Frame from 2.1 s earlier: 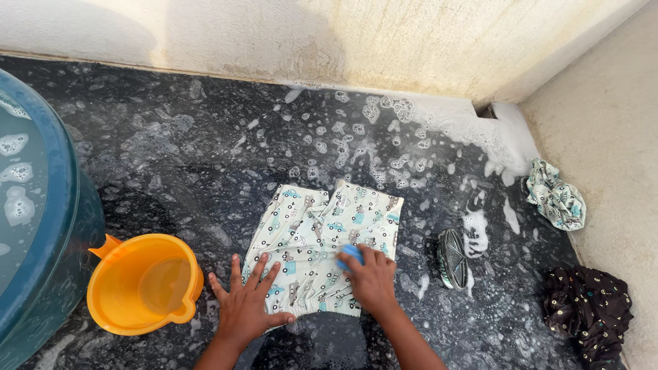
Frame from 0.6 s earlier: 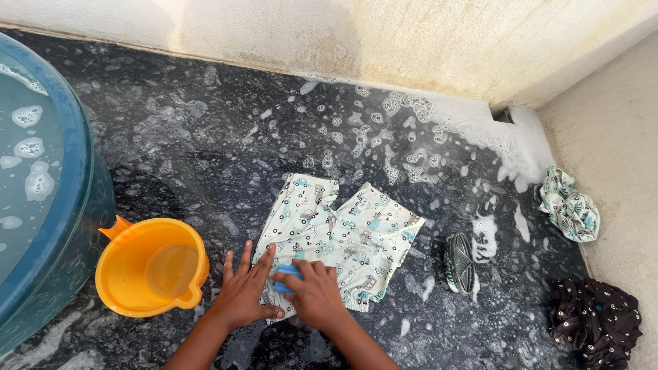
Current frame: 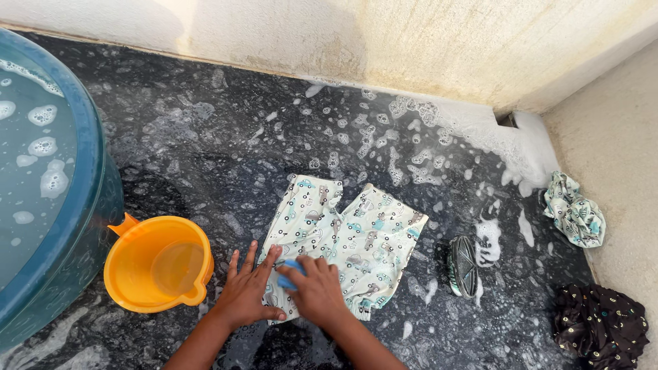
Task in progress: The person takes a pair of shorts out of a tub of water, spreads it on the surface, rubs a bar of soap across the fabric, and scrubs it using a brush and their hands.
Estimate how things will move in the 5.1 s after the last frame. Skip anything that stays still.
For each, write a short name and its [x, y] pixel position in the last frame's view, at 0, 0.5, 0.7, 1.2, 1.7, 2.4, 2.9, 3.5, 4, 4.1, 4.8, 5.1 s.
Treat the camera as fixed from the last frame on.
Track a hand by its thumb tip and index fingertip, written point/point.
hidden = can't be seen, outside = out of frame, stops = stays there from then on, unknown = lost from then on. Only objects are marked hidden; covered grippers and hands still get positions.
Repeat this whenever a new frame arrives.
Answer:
pale car-print shorts: [337, 250] [335, 248] [337, 248] [336, 250] [335, 246] [338, 242] [340, 242] [337, 237] [334, 238] [337, 235] [335, 239] [335, 240]
blue soap bar: [291, 273] [306, 264] [309, 252] [377, 259] [384, 259] [339, 271] [368, 264] [365, 243] [350, 255] [314, 276] [363, 261] [379, 261]
left hand: [284, 321]/[273, 247] [285, 327]/[274, 247] [289, 324]/[279, 247] [285, 326]/[284, 259] [292, 311]/[290, 275] [296, 287]/[290, 291] [297, 294]/[291, 287] [294, 295]/[290, 290] stops
right hand: [290, 290]/[284, 268] [299, 280]/[293, 257] [297, 266]/[304, 240] [368, 265]/[382, 246] [373, 266]/[383, 244] [330, 283]/[331, 260] [355, 273]/[355, 252] [357, 252]/[357, 233] [339, 263]/[346, 241] [303, 287]/[312, 261] [347, 273]/[351, 252] [366, 267]/[378, 249]

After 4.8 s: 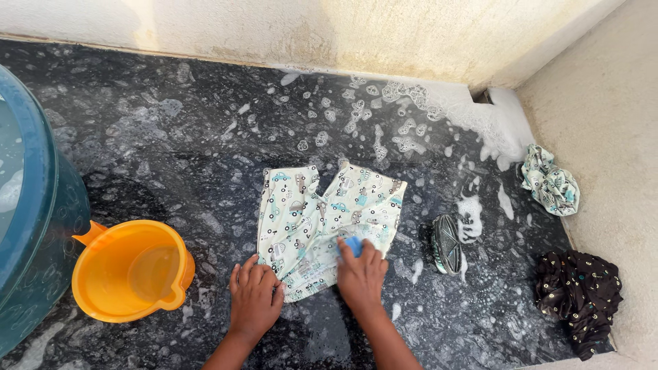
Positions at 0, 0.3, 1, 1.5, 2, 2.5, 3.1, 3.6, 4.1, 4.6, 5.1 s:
pale car-print shorts: [323, 228] [323, 230] [326, 224] [324, 220] [326, 221] [323, 221] [324, 225] [322, 224] [337, 217] [381, 264] [369, 164]
blue soap bar: [352, 248] [368, 247] [308, 278] [319, 247] [384, 239] [425, 284] [435, 299] stops
left hand: [282, 286]/[275, 283] [283, 286]/[277, 283] [282, 285]/[279, 280] [287, 287]/[283, 282] [284, 287]/[280, 284] [336, 288]/[322, 251] [354, 300]/[348, 272] [347, 246]/[328, 240] [357, 211]/[356, 213] [341, 235]/[338, 231] [325, 157]/[314, 156]
right hand: [338, 261]/[340, 241] [355, 253]/[366, 235] [302, 291]/[301, 266] [305, 260]/[306, 236] [369, 250]/[372, 230] [409, 293]/[416, 269] [359, 253]/[376, 250] [359, 270]/[369, 242] [375, 258]/[382, 243] [456, 258]/[442, 232] [438, 170]/[443, 151]

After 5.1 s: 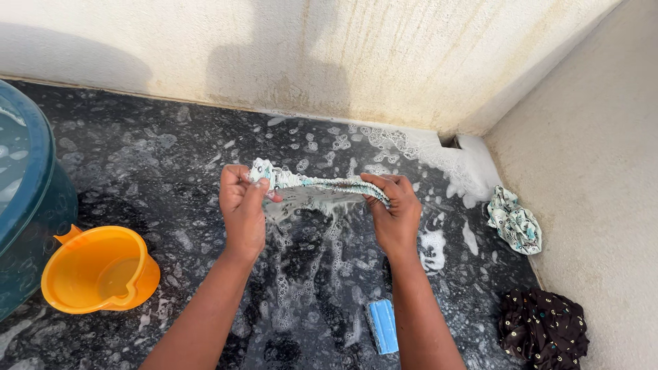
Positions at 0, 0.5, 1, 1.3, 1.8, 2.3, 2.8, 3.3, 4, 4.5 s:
pale car-print shorts: [317, 191] [295, 241] [282, 259] [277, 265] [263, 271] [262, 270] [274, 263] stops
blue soap bar: [383, 326] [383, 316] [347, 293] [304, 294] stops
left hand: [262, 181]/[251, 179] [256, 316]/[254, 311] [254, 332]/[263, 314] [277, 341]/[270, 310] [288, 339]/[279, 315] [289, 341]/[280, 315] [289, 332]/[283, 308] stops
right hand: [363, 193]/[364, 177] [367, 318]/[376, 292] [337, 295]/[349, 270] [326, 281]/[345, 259] [295, 270]/[289, 263] [280, 232]/[300, 221] [361, 210]/[364, 209] [320, 223]/[333, 218] [348, 223]/[353, 217] [343, 222]/[352, 219]

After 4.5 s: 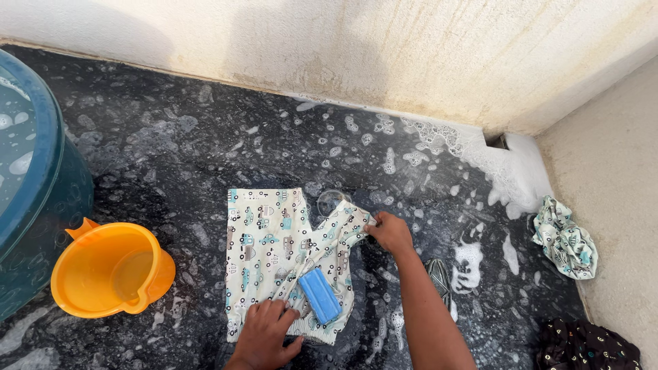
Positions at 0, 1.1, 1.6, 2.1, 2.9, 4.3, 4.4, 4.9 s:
pale car-print shorts: [289, 263] [295, 266] [294, 264] [301, 265] [298, 270] [311, 264] [306, 263] [295, 281]
blue soap bar: [320, 295] [320, 295] [320, 295] [320, 295] [343, 250] [350, 265] [355, 263] [340, 248]
left hand: [299, 342]/[295, 315] [300, 342]/[298, 313] [300, 340]/[297, 313] [303, 340]/[305, 313] [295, 342]/[298, 332] [341, 218]/[339, 204] [338, 265]/[338, 244] [309, 326]/[312, 294]
right hand: [369, 225]/[378, 222] [396, 238]/[397, 232] [372, 242]/[381, 231] [413, 234]/[414, 225] [340, 266]/[336, 244] [351, 267]/[362, 251] [358, 265]/[370, 252] [336, 263]/[338, 232]

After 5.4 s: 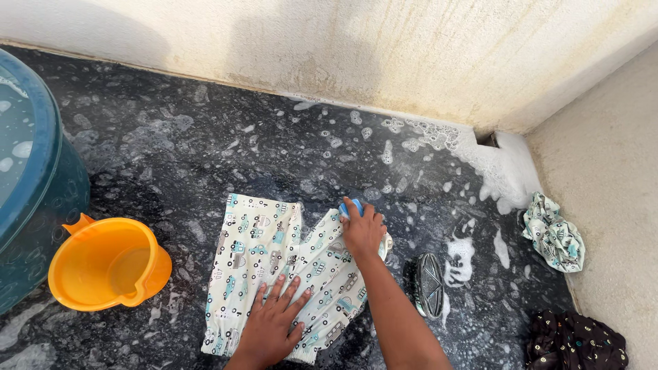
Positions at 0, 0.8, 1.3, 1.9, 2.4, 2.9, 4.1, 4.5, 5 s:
blue soap bar: [351, 210] [359, 240] [344, 228] [317, 243] [262, 271] [266, 266] [263, 264] [269, 272] [267, 225]
orange plastic mug: [108, 263] [108, 263] [108, 263] [108, 263] [108, 263] [168, 259] [95, 258] stops
left hand: [301, 323]/[308, 291] [302, 324]/[308, 291] [297, 326]/[298, 312] [281, 336]/[285, 321] [184, 321]/[157, 307] [174, 292]/[167, 266] [210, 357]/[215, 335] [216, 347]/[224, 329] [214, 345]/[218, 336]
right hand: [343, 218]/[347, 200] [353, 253]/[350, 233] [332, 239]/[334, 218] [311, 254]/[312, 232] [259, 287]/[254, 264] [260, 279]/[265, 253] [252, 275]/[259, 249] [278, 252]/[281, 249] [251, 239]/[258, 216]

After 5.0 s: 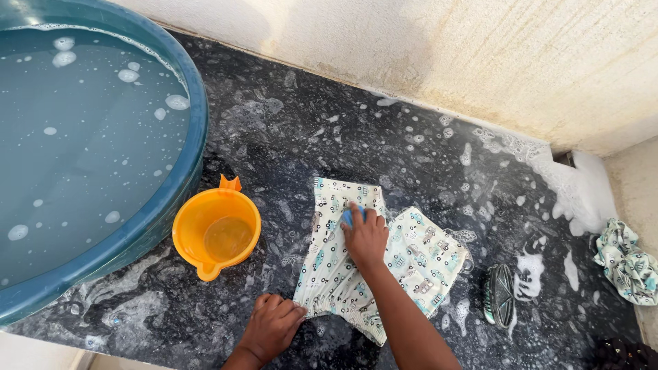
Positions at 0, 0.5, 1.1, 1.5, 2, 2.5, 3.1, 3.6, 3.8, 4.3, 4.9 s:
blue soap bar: [354, 218] [329, 204] [308, 283] [306, 287] [363, 309] [338, 259] [370, 196] [354, 180] [298, 233] [308, 207] [327, 209]
left hand: [301, 321]/[304, 314] [302, 321]/[305, 313] [298, 309]/[291, 290] [297, 307]/[290, 292] [292, 301]/[297, 292] [296, 312]/[300, 297] [298, 309]/[288, 311] [299, 312]/[289, 312] [300, 309]/[290, 310] [300, 309]/[290, 310] [300, 302]/[290, 306]
right hand: [339, 229]/[347, 208] [324, 218]/[316, 204] [301, 300]/[296, 274] [303, 296]/[306, 270] [357, 325]/[357, 300] [333, 267]/[325, 253] [363, 208]/[367, 187] [346, 191]/[348, 173] [302, 240]/[291, 224] [307, 224]/[294, 211] [320, 226]/[313, 206]

